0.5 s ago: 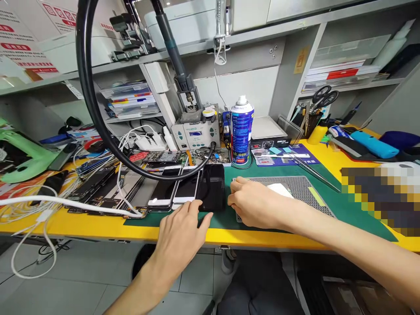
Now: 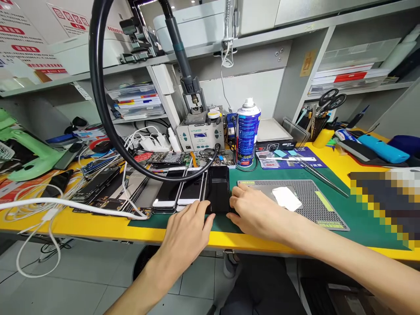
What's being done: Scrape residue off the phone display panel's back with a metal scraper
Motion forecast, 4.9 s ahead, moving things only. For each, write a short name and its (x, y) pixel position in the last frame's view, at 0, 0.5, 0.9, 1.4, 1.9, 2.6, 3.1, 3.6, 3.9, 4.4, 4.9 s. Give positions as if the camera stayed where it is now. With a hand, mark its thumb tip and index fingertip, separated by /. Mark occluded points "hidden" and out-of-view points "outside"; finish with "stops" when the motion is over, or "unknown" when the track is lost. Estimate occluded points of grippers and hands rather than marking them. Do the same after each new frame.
silver-backed phone display panel: (265, 197) (265, 197) (265, 197) (265, 197) (265, 197) (265, 197) (265, 197) (265, 197) (271, 196) (272, 197) (275, 195)
white cleaning wipe: (287, 199) (287, 199) (287, 199) (287, 199) (287, 199) (287, 199) (287, 199) (287, 199) (289, 198) (293, 187) (298, 169)
left hand: (208, 213)/(209, 205) (208, 213)/(209, 203) (206, 213)/(211, 203) (206, 214)/(212, 204) (204, 214)/(211, 204) (206, 213)/(212, 204) (205, 213)/(210, 203) (217, 215)/(219, 200) (268, 206)/(265, 196) (266, 209)/(267, 185) (267, 209)/(261, 191)
right hand: (231, 212)/(237, 213) (232, 181)/(234, 182) (225, 175)/(227, 171) (225, 174)/(228, 171) (225, 174)/(227, 170) (226, 174)/(228, 171) (237, 171)/(231, 167) (311, 180)/(301, 176) (294, 192)/(288, 188) (299, 184)/(296, 183) (302, 167)/(293, 161)

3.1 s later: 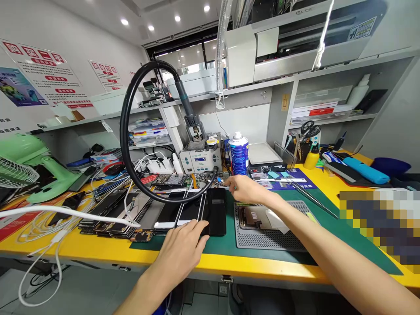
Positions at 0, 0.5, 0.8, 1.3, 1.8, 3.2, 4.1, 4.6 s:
silver-backed phone display panel: (259, 217) (259, 217) (263, 218) (267, 219) (268, 217) (259, 202) (244, 194) (241, 191)
white cleaning wipe: (278, 221) (278, 221) (281, 220) (283, 208) (286, 191) (278, 180) stops
long metal tweezer-like scraper: (315, 201) hidden hidden hidden hidden hidden (328, 166) (301, 155)
left hand: (202, 235)/(207, 225) (212, 236)/(215, 222) (258, 227)/(256, 218) (258, 231)/(260, 206) (259, 231)/(254, 212) (264, 204)/(266, 195) (240, 180)/(263, 200) (228, 172)/(257, 192)
right hand: (232, 193)/(227, 190) (295, 202)/(289, 198) (284, 214)/(279, 209) (287, 206)/(285, 204) (288, 189)/(280, 184) (298, 177)/(302, 177) (318, 160)/(301, 161) (269, 164)/(262, 170)

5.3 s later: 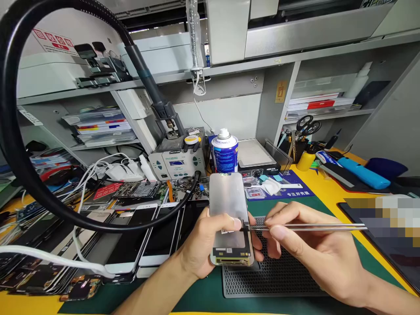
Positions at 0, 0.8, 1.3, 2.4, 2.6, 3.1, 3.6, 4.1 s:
silver-backed phone display panel: (230, 219) (233, 225) (233, 227) stops
long metal tweezer-like scraper: (305, 227) (305, 234) (303, 234) (304, 232) (304, 231) (303, 233) (304, 236) (301, 234)
left hand: (239, 223)/(254, 222) (241, 219)/(264, 241) (240, 220)/(263, 238) (241, 223)/(266, 246) stops
right hand: (274, 230)/(273, 238) (268, 236)/(266, 242) (269, 238)/(265, 242) (271, 234)/(268, 239) (271, 234)/(269, 240) (270, 234)/(270, 242) (270, 237)/(268, 245) (275, 251)/(265, 234)

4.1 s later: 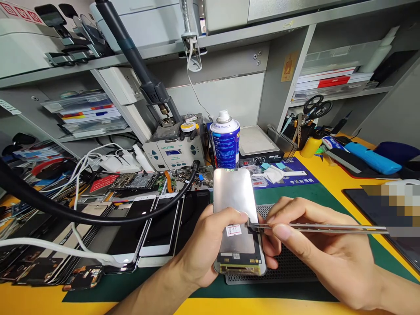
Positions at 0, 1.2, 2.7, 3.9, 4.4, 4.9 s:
silver-backed phone display panel: (237, 220) (238, 222) (252, 184) (256, 214) (271, 220) (267, 222)
long metal tweezer-like scraper: (318, 228) (318, 225) (361, 165) (382, 203) (362, 221) (340, 238)
left hand: (245, 215)/(272, 236) (247, 216)/(274, 241) (212, 174)/(237, 181) (237, 196)/(246, 203) (256, 208)/(269, 195) (253, 209)/(260, 201)
right hand: (287, 250)/(272, 227) (280, 226)/(281, 236) (287, 182)/(288, 176) (321, 180)/(312, 169) (288, 208)/(291, 208) (281, 221)/(289, 228)

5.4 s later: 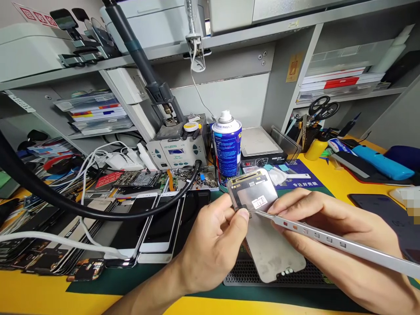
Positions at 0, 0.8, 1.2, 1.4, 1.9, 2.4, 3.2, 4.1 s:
left hand: (252, 211)/(258, 204) (251, 210)/(255, 213) (249, 209)/(251, 218) (248, 207)/(255, 210) (250, 213)/(257, 214) (250, 211)/(251, 220) (250, 211)/(259, 204) (248, 212)/(256, 208)

